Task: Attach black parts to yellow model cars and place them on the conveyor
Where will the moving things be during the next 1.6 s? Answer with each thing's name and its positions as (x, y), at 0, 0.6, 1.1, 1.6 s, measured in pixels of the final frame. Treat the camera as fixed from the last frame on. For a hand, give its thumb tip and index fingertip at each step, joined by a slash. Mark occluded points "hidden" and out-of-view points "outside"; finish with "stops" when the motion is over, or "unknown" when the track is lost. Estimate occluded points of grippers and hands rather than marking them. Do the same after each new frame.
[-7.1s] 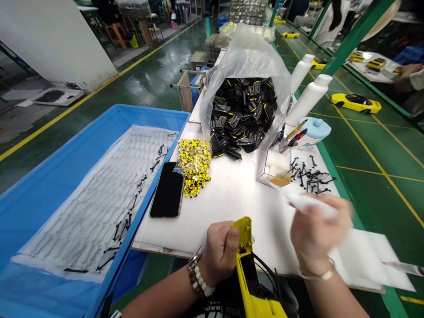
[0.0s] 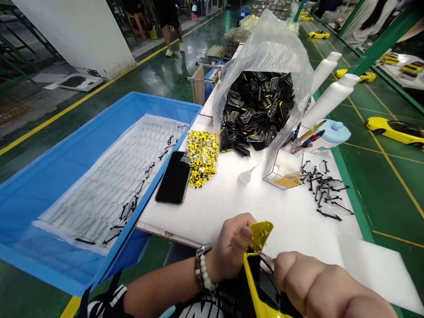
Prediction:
yellow model car: (268, 292) (253, 267) (253, 268) (260, 282)
thin black plastic part: (329, 216) (329, 216) (320, 207) (302, 246)
left hand: (247, 226)/(259, 242) (229, 217)/(250, 237) (234, 216)/(252, 237) (243, 217)/(254, 224)

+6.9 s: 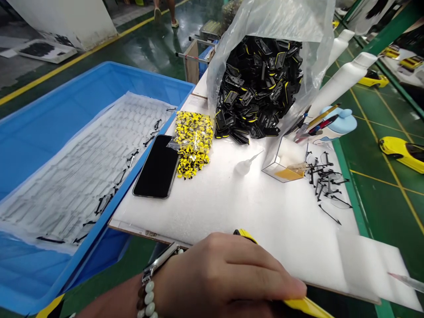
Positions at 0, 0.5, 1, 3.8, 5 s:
yellow model car: (285, 296) (298, 304) (297, 306) outside outside
left hand: (287, 311)/(309, 296) outside/(312, 299) (289, 287)/(307, 282) outside unknown

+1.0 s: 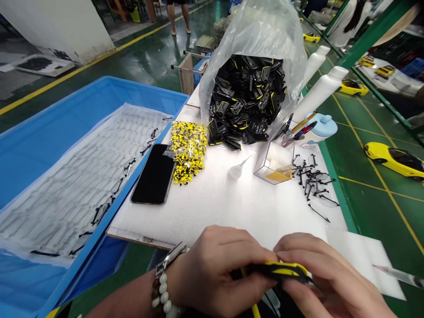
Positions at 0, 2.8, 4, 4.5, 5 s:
yellow model car: (278, 292) outside outside outside (280, 290)
left hand: (271, 276)/(286, 270) outside unknown
right hand: (286, 282)/(283, 267) (293, 298)/(274, 312) outside (318, 303)/(291, 308) outside/(303, 269)

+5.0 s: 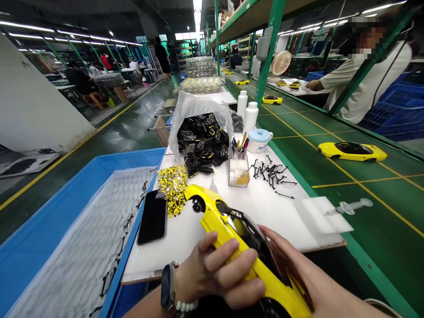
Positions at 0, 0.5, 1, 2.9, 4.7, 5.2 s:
yellow model car: (245, 247) (242, 200) (240, 208) (206, 275) hidden (294, 282)
left hand: (252, 270)/(253, 275) (217, 228)/(210, 208) (211, 229)/(206, 209) outside/(195, 290) (204, 315)/(206, 310) (227, 223)/(236, 231)
right hand: outside/(256, 229) (263, 237)/(279, 196) (265, 243)/(267, 198) (249, 272)/(228, 248) unknown

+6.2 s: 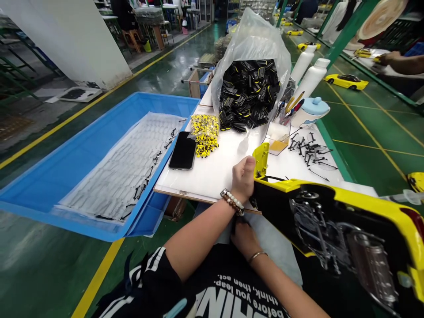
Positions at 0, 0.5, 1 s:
yellow model car: (338, 230) (327, 233) (285, 217)
left hand: (249, 158)/(254, 173) (247, 156)/(255, 172) (252, 163)/(260, 181)

